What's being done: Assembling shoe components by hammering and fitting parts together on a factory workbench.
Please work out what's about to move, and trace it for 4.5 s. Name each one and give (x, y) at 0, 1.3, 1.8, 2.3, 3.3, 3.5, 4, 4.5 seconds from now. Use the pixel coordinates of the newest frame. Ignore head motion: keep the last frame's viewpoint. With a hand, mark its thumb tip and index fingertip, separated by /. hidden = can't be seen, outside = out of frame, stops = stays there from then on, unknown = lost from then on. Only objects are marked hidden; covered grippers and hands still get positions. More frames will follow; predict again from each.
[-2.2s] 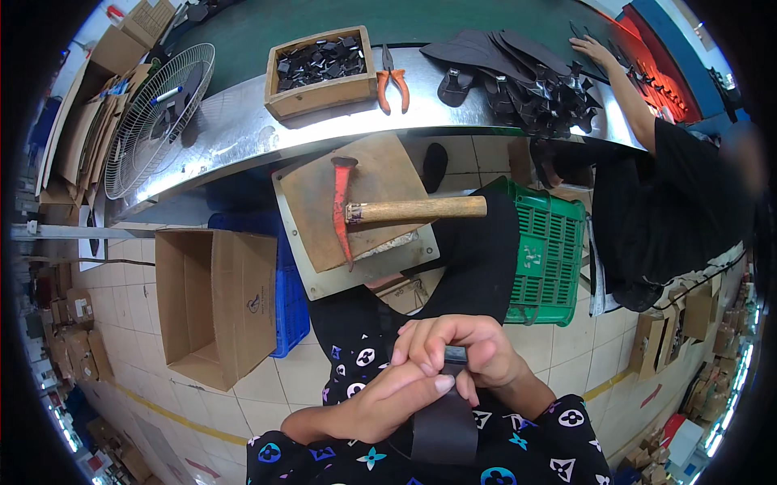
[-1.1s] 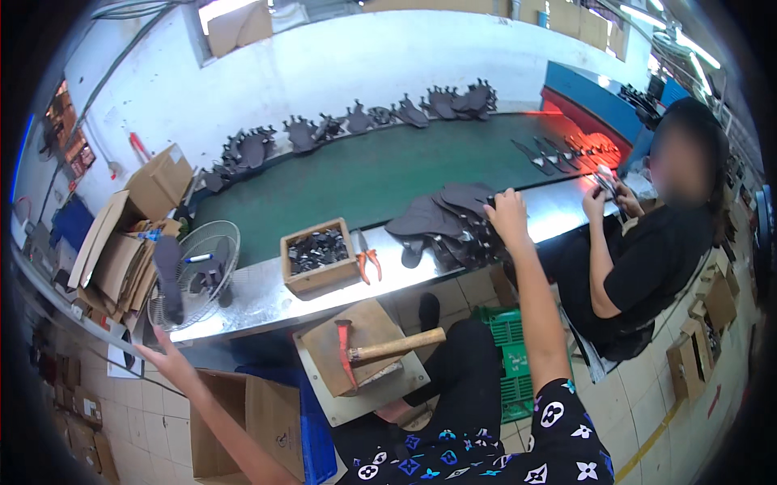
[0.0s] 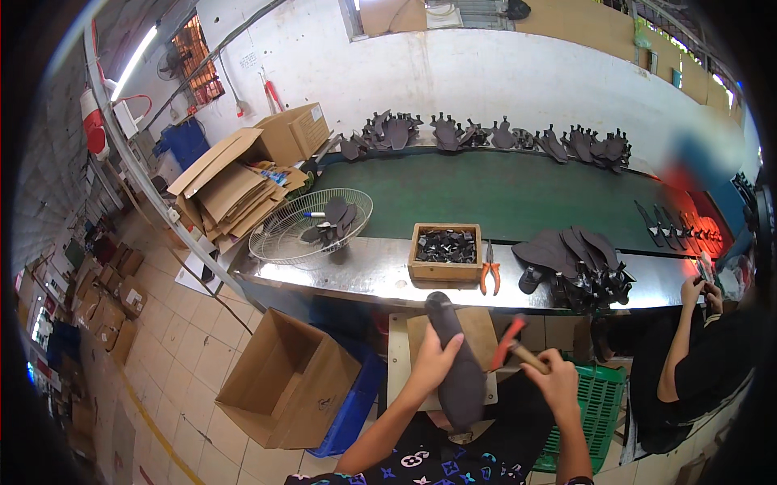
red-headed hammer with wooden handle: (520, 350) (578, 405) (593, 405) (555, 363) (524, 372) (507, 371) (494, 343) (491, 318)
dark high-heel shoe sole: (456, 361) (451, 336) (451, 336) (451, 336) (451, 336) (451, 336) (436, 359) (454, 378)
small black heel tip: hidden hidden hidden (493, 341) (474, 384) (463, 377) hidden hidden
left hand: (463, 338)/(445, 317) (429, 246)/(430, 241) (435, 242)/(429, 235) (479, 343)/(484, 338) (469, 388)/(468, 380) (459, 382)/(462, 374) (425, 299)/(417, 286) (444, 332)/(440, 321)
right hand: (527, 366)/(544, 362) (559, 403)/(555, 416) (574, 402)/(568, 414) (517, 369)/(521, 344) (487, 385)/(484, 381) (472, 388)/(473, 374) (482, 358)/(481, 348) (471, 329)/(472, 318)

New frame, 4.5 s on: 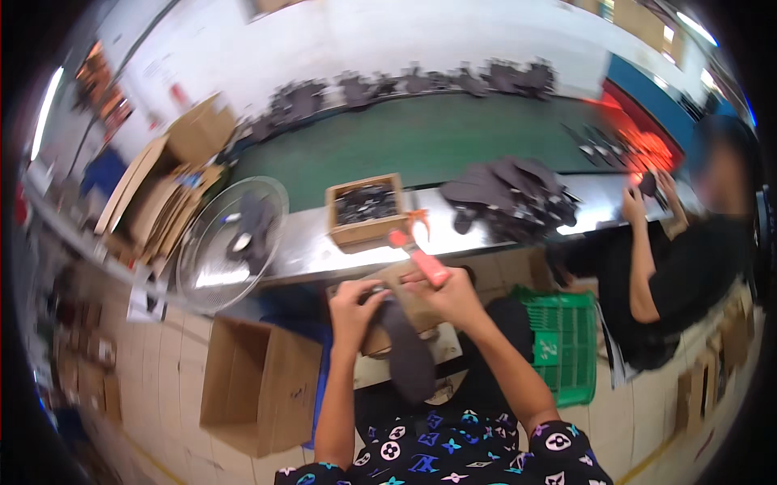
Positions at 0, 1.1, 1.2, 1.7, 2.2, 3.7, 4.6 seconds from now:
red-headed hammer with wooden handle: (427, 269) (387, 281) (399, 267) (406, 292) (404, 304) (417, 315) (417, 315)
dark high-heel shoe sole: (404, 342) (410, 346) (411, 346) (412, 349) (413, 348) (444, 453) (195, 238)
small black heel tip: hidden hidden (386, 289) (385, 288) (386, 289) (461, 397) hidden
left hand: (384, 294)/(376, 284) (389, 297)/(382, 280) (391, 298)/(385, 284) (390, 300)/(386, 287) (399, 315)/(340, 269) (454, 418)/(463, 420) (197, 296)/(181, 283)
right hand: (407, 286)/(407, 274) (396, 292)/(390, 279) (402, 293)/(400, 276) (419, 320)/(416, 289) (414, 311)/(410, 288) (473, 384)/(448, 400) (539, 176)/(547, 184)

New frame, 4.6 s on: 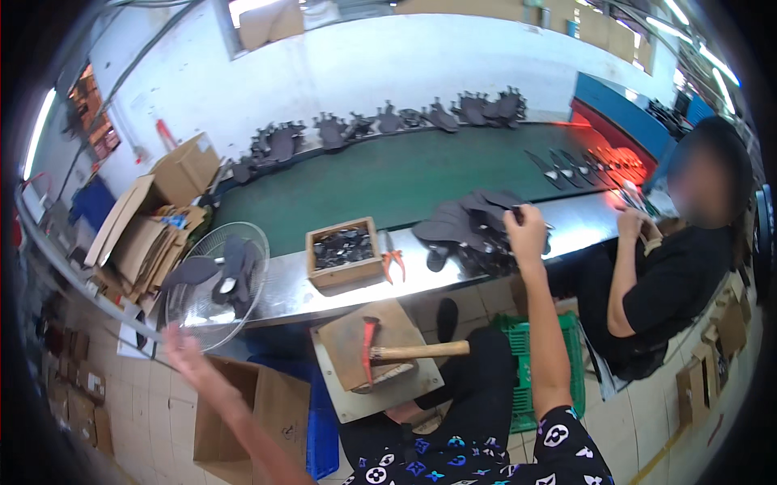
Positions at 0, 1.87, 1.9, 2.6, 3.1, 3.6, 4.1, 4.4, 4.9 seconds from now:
red-headed hammer with wooden handle: (395, 353) (512, 361) (509, 362) (490, 341) (430, 281) (382, 297) (370, 322) (408, 299) (405, 313)
dark high-heel shoe sole: hidden (381, 353) (381, 353) (381, 353) (386, 361) (396, 372) stops
small black heel tip: hidden hidden hidden (420, 356) (400, 310) (378, 320) stops
left hand: (187, 338)/(171, 325) (347, 236)/(347, 234) (347, 235)/(346, 234) (410, 358)/(423, 350) (374, 315)/(359, 301) (380, 327)/(372, 315) (379, 321)/(373, 308) (379, 328)/(379, 316) (379, 328)/(379, 316)
right hand: (507, 210)/(515, 216) (492, 375)/(488, 376) (490, 374)/(487, 375) (433, 363)/(421, 343) (409, 312)/(403, 309) (385, 316)/(384, 311) (390, 323)/(380, 315) (402, 335)/(404, 306) (411, 350)/(407, 319)

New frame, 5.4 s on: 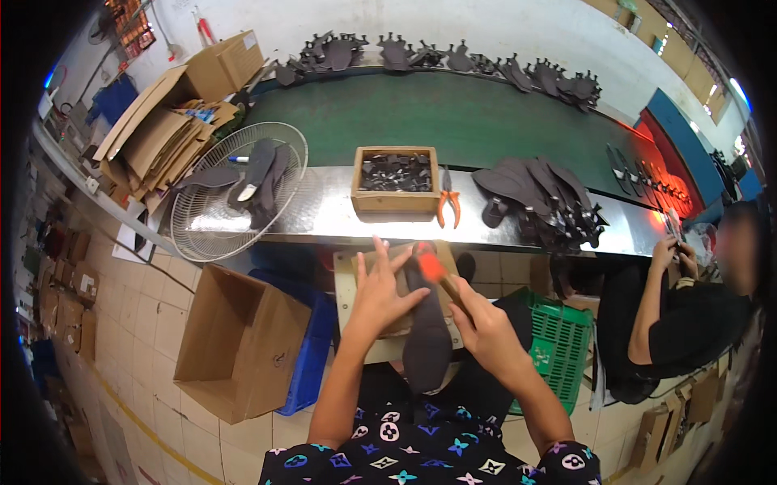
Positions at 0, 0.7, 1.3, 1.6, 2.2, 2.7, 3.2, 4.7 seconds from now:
red-headed hammer with wooden handle: (444, 279) (424, 267) (414, 308) (414, 308) (414, 308) (414, 308) (434, 315) (527, 311)
dark high-heel shoe sole: (426, 327) (442, 395) (448, 454) (460, 458) (311, 278) (222, 185) stops
dark high-heel shoe sole: hidden hidden hidden hidden (514, 187) (489, 207) (360, 321) (422, 288)
small black heel tip: (433, 299) (455, 363) (468, 397) (476, 403) hidden hidden hidden hidden
left hand: (424, 292)/(381, 235) (444, 381)/(449, 365) (466, 420)/(451, 430) (472, 425)/(458, 434) (233, 265)/(242, 266) (393, 295)/(333, 234) (375, 305)/(334, 268) (471, 355)/(470, 337)
right hand: (454, 310)/(456, 268) (448, 298)/(443, 267) (490, 385)/(454, 397) (501, 387)/(458, 408) (532, 269)/(546, 254) (496, 195)/(491, 212) (472, 341)/(475, 315) (489, 346)/(479, 319)

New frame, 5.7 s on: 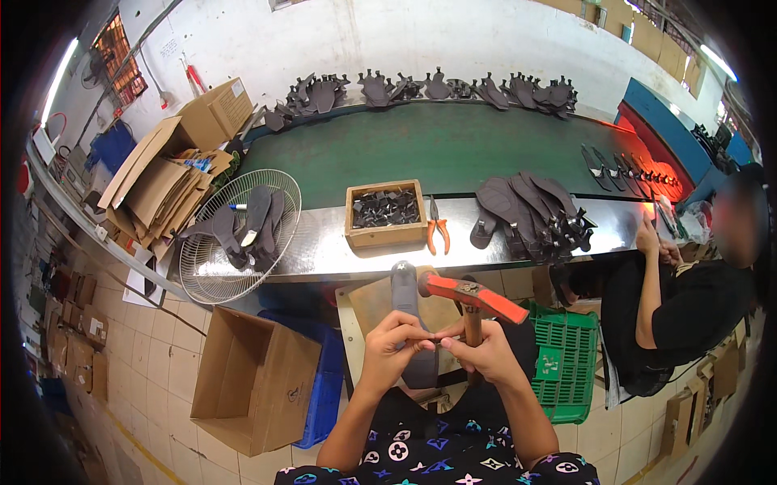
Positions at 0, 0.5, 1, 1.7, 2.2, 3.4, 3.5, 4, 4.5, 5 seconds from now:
red-headed hammer with wooden handle: (471, 313) (443, 256) (423, 269) (414, 284) (411, 285) (444, 289) (467, 304) (424, 307) (416, 328) (422, 333)
dark high-heel shoe sole: (410, 318) (409, 327) (424, 349) (422, 351) (422, 350) (422, 351) (422, 349) (423, 349) (422, 438) (433, 454)
small black heel tip: (435, 339) (417, 279) (406, 291) hidden hidden (410, 295) (409, 294) (422, 337) (440, 396) (477, 441)
left hand: (433, 343)/(430, 335) (418, 272)/(408, 253) (418, 299)/(408, 287) (412, 303)/(412, 286) (413, 303)/(410, 290) (412, 306)/(408, 283) (414, 311)/(397, 274) (413, 321)/(405, 283) (440, 418)/(453, 418) (466, 456)/(481, 473)
right hand: (443, 341)/(437, 337) (425, 285)/(424, 280) (414, 289)/(414, 280) (421, 298)/(418, 287) (422, 298)/(420, 286) (454, 331)/(451, 297) (455, 332)/(461, 290) (435, 334)/(432, 293) (437, 339)/(419, 319) (482, 450)/(464, 435)

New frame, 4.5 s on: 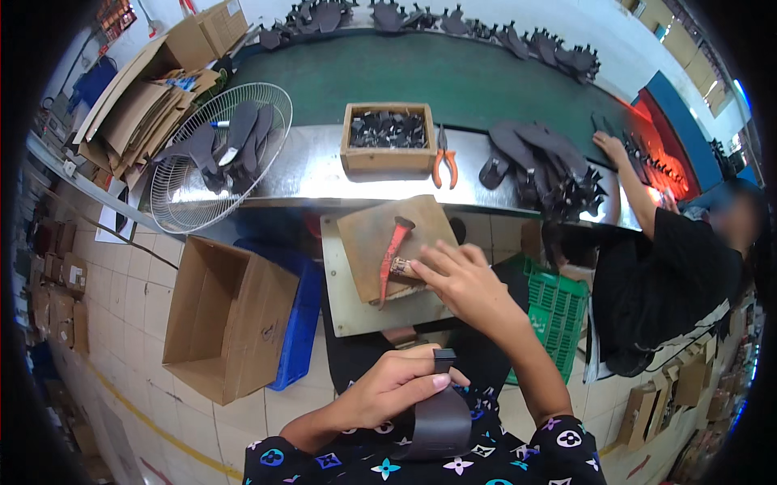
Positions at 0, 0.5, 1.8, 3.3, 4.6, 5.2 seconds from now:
red-headed hammer with wooden handle: (415, 269) (422, 275) (422, 275) (412, 273) hidden (526, 352)
dark high-heel shoe sole: (439, 418) (443, 462) (434, 469) (198, 147) stops
dark high-heel shoe sole: hidden hidden hidden hidden (424, 286) (402, 308)
small black heel tip: (444, 355) (486, 414) (514, 459) hidden hidden hidden
left hand: (444, 382)/(455, 382) (475, 432)/(486, 449) (487, 469)/(476, 469) (286, 195)/(290, 190) (435, 307)/(415, 221) (397, 220)/(369, 195)
right hand: (437, 284)/(420, 259) (490, 424)/(471, 405) (510, 463)/(509, 437) (460, 277)/(464, 254) (462, 321)/(440, 319) (510, 369)/(514, 367)

